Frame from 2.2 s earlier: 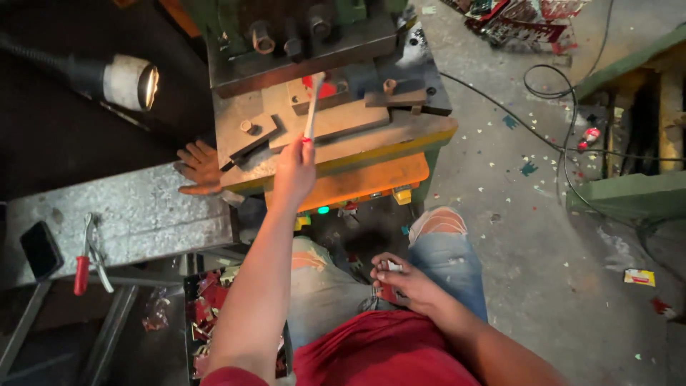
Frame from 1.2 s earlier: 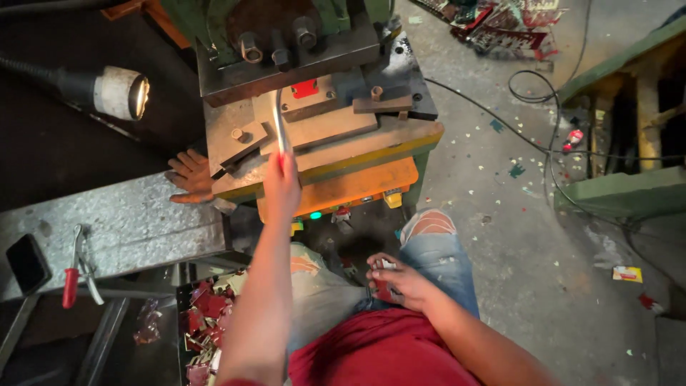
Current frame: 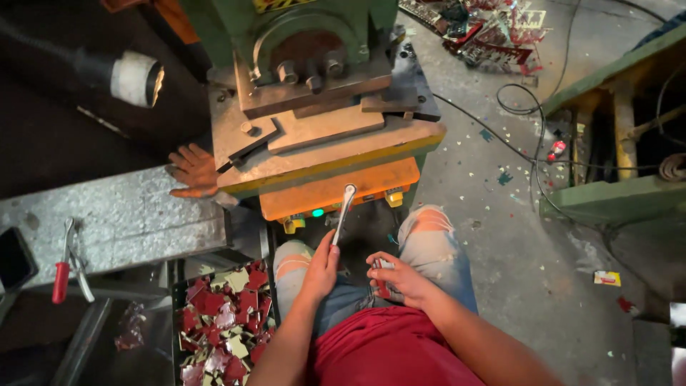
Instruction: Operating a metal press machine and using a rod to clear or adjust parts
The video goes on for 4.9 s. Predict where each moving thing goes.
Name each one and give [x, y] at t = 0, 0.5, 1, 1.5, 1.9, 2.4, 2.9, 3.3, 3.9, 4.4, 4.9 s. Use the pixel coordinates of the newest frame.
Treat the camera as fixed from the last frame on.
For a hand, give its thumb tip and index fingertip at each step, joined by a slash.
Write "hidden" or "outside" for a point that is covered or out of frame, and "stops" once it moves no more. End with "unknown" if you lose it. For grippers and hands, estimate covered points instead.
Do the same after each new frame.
red-handled metal pliers: [340, 225] [321, 175] [315, 126] [305, 114] [303, 115] [309, 115] [318, 113] [314, 114] [306, 121] [307, 120] [297, 151]
left hand: [335, 250]/[336, 231] [317, 202]/[316, 183] [307, 154]/[305, 134] [301, 134]/[297, 112] [299, 134]/[294, 115] [303, 135]/[299, 118] [312, 135]/[309, 120] [308, 137]/[305, 121] [298, 143]/[294, 122] [298, 138]/[296, 121] [293, 179]/[296, 170]
right hand: [372, 274]/[370, 260] [371, 275]/[369, 261] [370, 274]/[369, 262] [372, 275]/[370, 263] [373, 273]/[371, 260] [372, 273]/[369, 260] [373, 272]/[371, 259] [372, 274]/[371, 261] [374, 279]/[373, 268] [380, 278]/[377, 266] [387, 270]/[382, 256]

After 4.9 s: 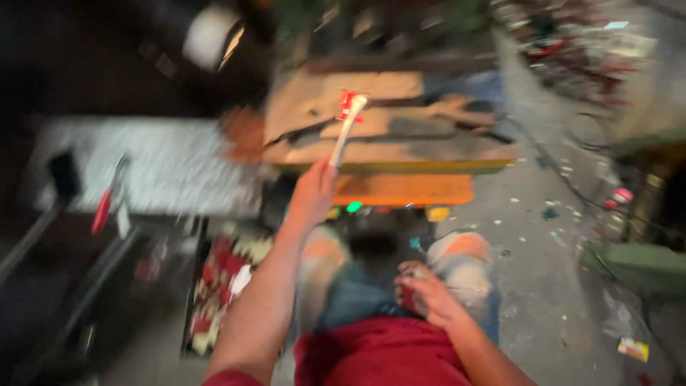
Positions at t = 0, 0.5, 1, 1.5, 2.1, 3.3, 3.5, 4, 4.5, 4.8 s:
red-handled metal pliers: [341, 145] [199, 286] [295, 246] [388, 271] [363, 105] [378, 219] [369, 225] [367, 212] [364, 107] [367, 109]
stack of red metal blanks: [408, 289] [404, 286] [419, 250] [438, 241] [415, 288] [412, 287] [412, 285] [412, 289] stops
left hand: [331, 173]/[335, 164] [211, 301]/[207, 292] [292, 275]/[292, 259] [361, 304]/[372, 287] [356, 120]/[357, 129] [380, 249]/[377, 226] [367, 254]/[364, 239] [361, 240]/[365, 224] [354, 128]/[348, 113] [358, 125]/[352, 121]
right hand: [406, 283]/[403, 267] [413, 276]/[395, 260] [434, 237]/[419, 224] [458, 237]/[438, 222] [416, 281]/[412, 268] [403, 276]/[403, 265] [410, 275]/[408, 261] [404, 278]/[404, 264] [409, 277]/[409, 264] [407, 283]/[405, 271]

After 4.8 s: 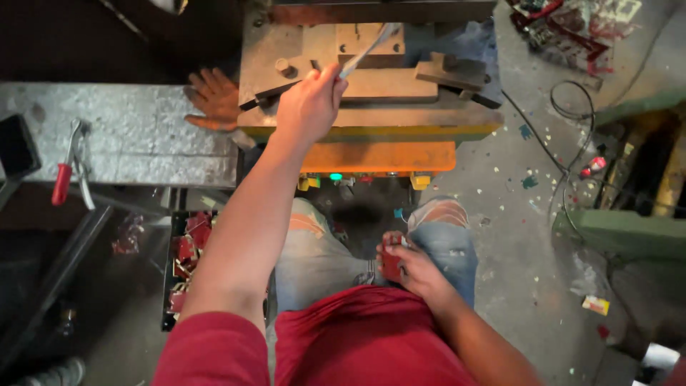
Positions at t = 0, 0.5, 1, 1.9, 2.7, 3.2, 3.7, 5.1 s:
red-handled metal pliers: [353, 64] [319, 118] [335, 101] [334, 115] [145, 229] [172, 242] [164, 243] [160, 261]
red notched metal blank: [357, 23] [357, 23] [370, 29] [359, 45] hidden hidden hidden hidden
left hand: [342, 83]/[335, 78] [301, 126]/[325, 129] [317, 112]/[343, 112] [319, 129]/[343, 121] [128, 241]/[146, 250] [171, 239]/[170, 257] [161, 248]/[160, 256] [148, 258]/[158, 269]

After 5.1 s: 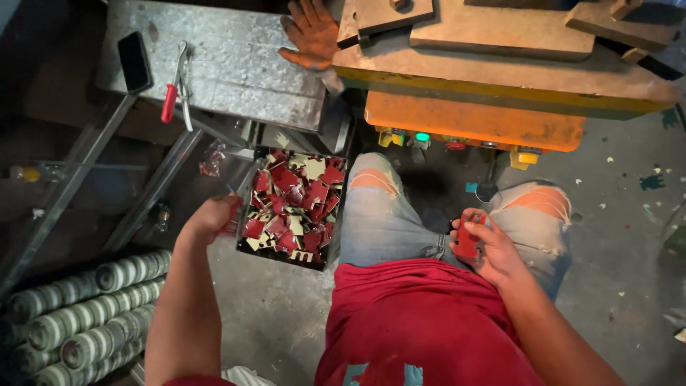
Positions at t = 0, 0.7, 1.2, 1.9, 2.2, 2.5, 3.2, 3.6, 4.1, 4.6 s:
red-handled metal pliers: [240, 196] [244, 169] [433, 235] [465, 149] [474, 7] [492, 5] [408, 111] [453, 175] [469, 136] [494, 13]
stack of red metal blanks: [468, 236] [473, 234] [516, 223] [523, 231] [475, 250] [474, 248] [476, 249] [472, 247] [478, 247] [477, 251]
red notched metal blank: hidden hidden hidden [543, 79] outside outside outside outside hidden hidden
left hand: [231, 192]/[237, 203] [240, 183]/[239, 187] [406, 266]/[419, 248] [439, 180]/[438, 190] [463, 40]/[458, 32] [476, 32]/[467, 32] [421, 145]/[417, 141] [441, 203]/[443, 177] [450, 168]/[459, 145] [474, 49]/[482, 14]
right hand: [467, 224]/[468, 213] [477, 218]/[474, 209] [542, 227]/[530, 193] [540, 220]/[527, 199] [467, 235]/[469, 219] stops

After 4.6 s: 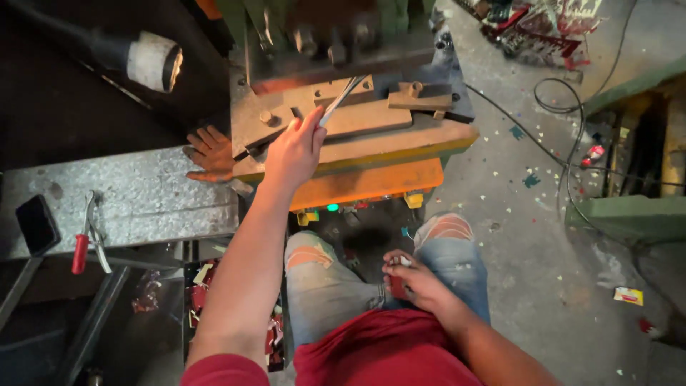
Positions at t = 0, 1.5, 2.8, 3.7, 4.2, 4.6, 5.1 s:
red-handled metal pliers: [330, 109] [313, 100] [195, 307] [374, 297] [338, 123] [341, 108] [337, 211]
stack of red metal blanks: [398, 281] [394, 277] [399, 266] [414, 234] [407, 281] stops
left hand: [325, 133]/[323, 111] [306, 121]/[304, 111] [226, 328]/[214, 322] [355, 332]/[361, 303] [337, 147]/[340, 144] [337, 127]/[339, 126] [345, 238]/[334, 217]
right hand: [387, 270]/[386, 258] [383, 267]/[382, 254] [409, 256]/[391, 240] [430, 234]/[416, 205] [404, 265]/[404, 253] [401, 266]/[401, 255] [394, 268]/[395, 255]

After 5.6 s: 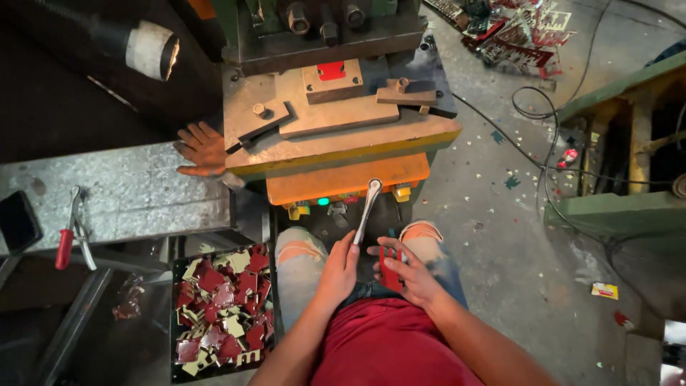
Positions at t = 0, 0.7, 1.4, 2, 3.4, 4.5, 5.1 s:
red-handled metal pliers: [363, 223] [326, 116] [323, 104] [390, 220] [382, 272] stops
stack of red metal blanks: [391, 269] [387, 278] [388, 282] [398, 272] [396, 285] stops
left hand: [355, 247]/[356, 232] [326, 136]/[315, 118] [318, 124]/[312, 111] [378, 240]/[372, 223] [306, 318]/[290, 338] [304, 321]/[285, 346] [356, 274]/[348, 261]
right hand: [385, 259]/[381, 238] [376, 264]/[376, 255] [376, 267]/[376, 258] [406, 259]/[397, 232] [394, 266]/[383, 255] stops

